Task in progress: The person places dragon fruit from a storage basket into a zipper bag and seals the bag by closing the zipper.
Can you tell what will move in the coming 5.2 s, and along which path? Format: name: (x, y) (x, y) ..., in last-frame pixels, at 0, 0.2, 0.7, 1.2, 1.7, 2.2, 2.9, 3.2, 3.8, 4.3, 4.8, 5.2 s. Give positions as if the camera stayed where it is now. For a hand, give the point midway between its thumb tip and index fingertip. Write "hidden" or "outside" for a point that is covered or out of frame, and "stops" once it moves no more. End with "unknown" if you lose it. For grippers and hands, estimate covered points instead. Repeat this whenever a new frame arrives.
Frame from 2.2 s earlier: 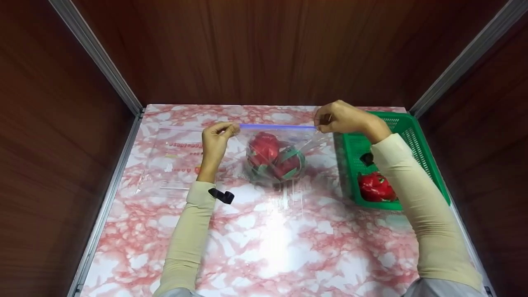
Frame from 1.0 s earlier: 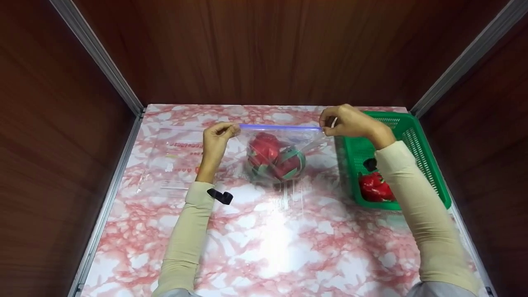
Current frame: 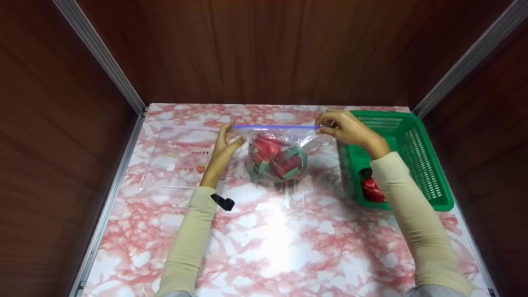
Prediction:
clear bag with purple zipper holding dragon fruits: (278, 154) (278, 154) (279, 154) (279, 155) (279, 155) (279, 155) (280, 151) (280, 149) (280, 147) (283, 145) (282, 140) (285, 133)
left hand: (245, 128) (252, 137) (263, 146) (264, 149) (265, 150) (264, 151) (263, 149) (264, 149) (263, 152) (266, 149) (268, 144) (271, 136)
right hand: (320, 128) (321, 129) (321, 129) (324, 126) (317, 153) (302, 163) (299, 162) (301, 159) (304, 154) (307, 146) (309, 137) (311, 129)

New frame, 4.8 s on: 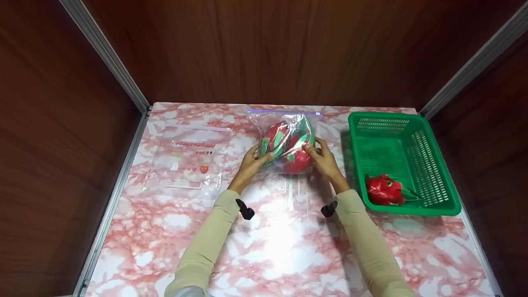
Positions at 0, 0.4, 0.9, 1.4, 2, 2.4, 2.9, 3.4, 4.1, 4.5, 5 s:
clear bag with purple zipper holding dragon fruits: (286, 141) (289, 134) (291, 131) (292, 129) (292, 129) (292, 129) (292, 130) (292, 131) stops
left hand: (273, 145) (275, 136) (278, 133) (278, 131) (278, 131) (277, 132) (277, 132) (276, 134) (276, 138) (274, 138) (269, 139)
right hand: (314, 138) (316, 130) (319, 125) (318, 122) (320, 123) (317, 126) (317, 127) stops

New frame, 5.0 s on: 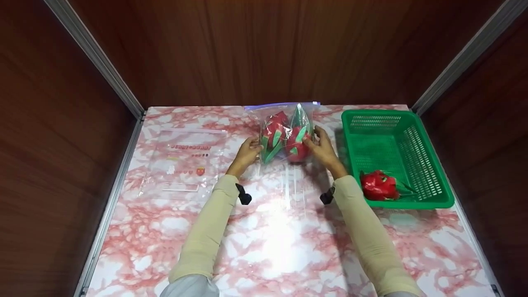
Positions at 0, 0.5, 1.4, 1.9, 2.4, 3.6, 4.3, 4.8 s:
clear pink zipper bag with strawberry print: (184, 163) (184, 163) (184, 163) (184, 163) (184, 163) (184, 163) (192, 161) (197, 167)
left hand: (264, 139) (258, 140) (233, 138) (218, 139) (203, 145) (167, 160) (162, 165) (168, 172)
right hand: (314, 129) (315, 129) (288, 142) (267, 148) (253, 156) (238, 168) stops

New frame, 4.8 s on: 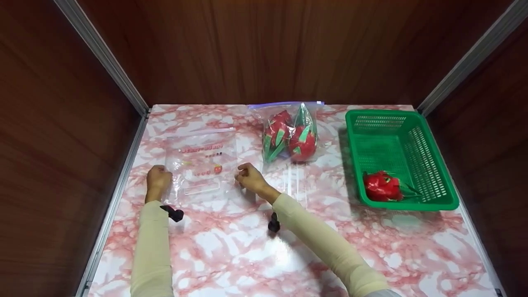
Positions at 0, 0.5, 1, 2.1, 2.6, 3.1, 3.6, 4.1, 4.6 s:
clear pink zipper bag with strawberry print: (200, 165) (201, 166) (205, 163) (211, 150) (215, 148) (218, 151) (223, 153) (224, 157) (227, 160)
left hand: (171, 169) (174, 169) (176, 165) (180, 151) (182, 149) (186, 138) (192, 136) (194, 136) (200, 137)
right hand: (241, 170) (244, 173) (246, 170) (252, 157) (257, 155) (263, 154) (265, 144) (262, 146) (269, 141)

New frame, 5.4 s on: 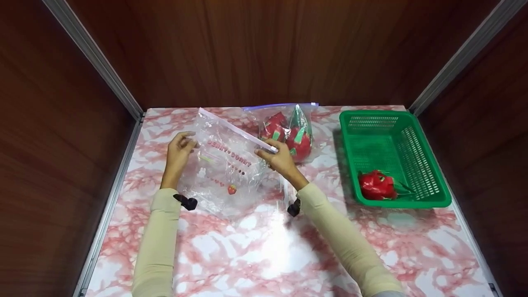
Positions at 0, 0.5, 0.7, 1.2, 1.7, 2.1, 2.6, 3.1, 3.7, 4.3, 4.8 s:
clear pink zipper bag with strawberry print: (226, 165) (227, 165) (228, 165) (232, 164) (236, 164) (239, 163) (239, 159) (238, 157) (240, 158) (246, 160) (248, 161)
left hand: (200, 134) (200, 132) (203, 132) (228, 132) (246, 133) (248, 136) (246, 134) (246, 137) (247, 142) (254, 145) (257, 149)
right hand: (261, 146) (260, 149) (260, 148) (261, 147) (257, 151) (252, 156) (258, 160) (252, 170) (260, 148) stops

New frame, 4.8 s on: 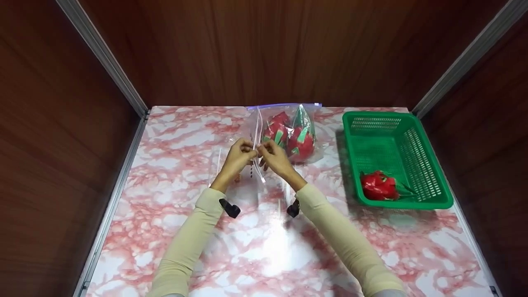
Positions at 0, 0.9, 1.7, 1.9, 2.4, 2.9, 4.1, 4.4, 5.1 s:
left hand: (260, 147) (258, 149) (249, 145) (243, 142) (231, 141) (223, 139) (235, 140) stops
right hand: (263, 144) (264, 150) (269, 149) (272, 149) (276, 149) (279, 150) (272, 146) (274, 143) (283, 139)

